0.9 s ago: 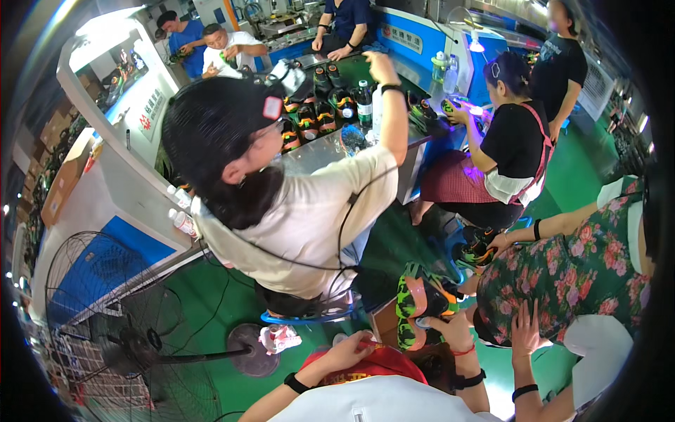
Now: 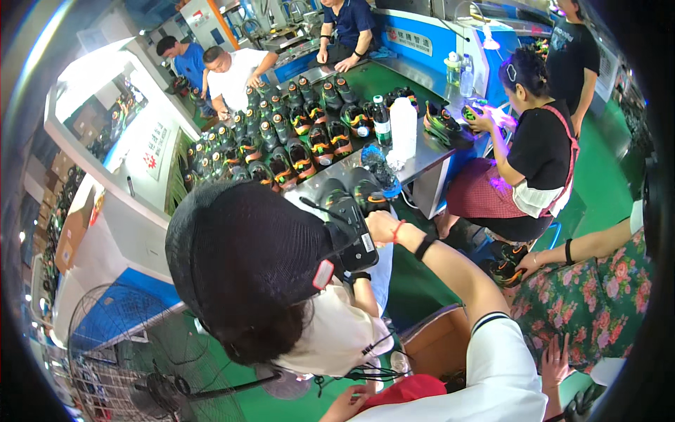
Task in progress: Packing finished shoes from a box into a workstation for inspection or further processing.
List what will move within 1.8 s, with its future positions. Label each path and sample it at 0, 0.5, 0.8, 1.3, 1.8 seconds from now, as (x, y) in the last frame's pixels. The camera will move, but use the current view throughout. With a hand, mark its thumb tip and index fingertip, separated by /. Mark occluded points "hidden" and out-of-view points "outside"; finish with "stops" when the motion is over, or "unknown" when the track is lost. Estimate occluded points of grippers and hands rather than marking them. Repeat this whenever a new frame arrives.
pair of black shoes with orange and green soles: (353, 198) (322, 193) (316, 200) stops
left hand: (369, 394)/(366, 387) (351, 379)/(347, 373) (361, 393)/(356, 388) (366, 400)/(364, 394) (385, 399)/(383, 392)
right hand: (367, 245)/(367, 234) (325, 218)/(322, 215) (412, 282)/(410, 275) (442, 408)/(442, 404) (442, 394)/(440, 394)

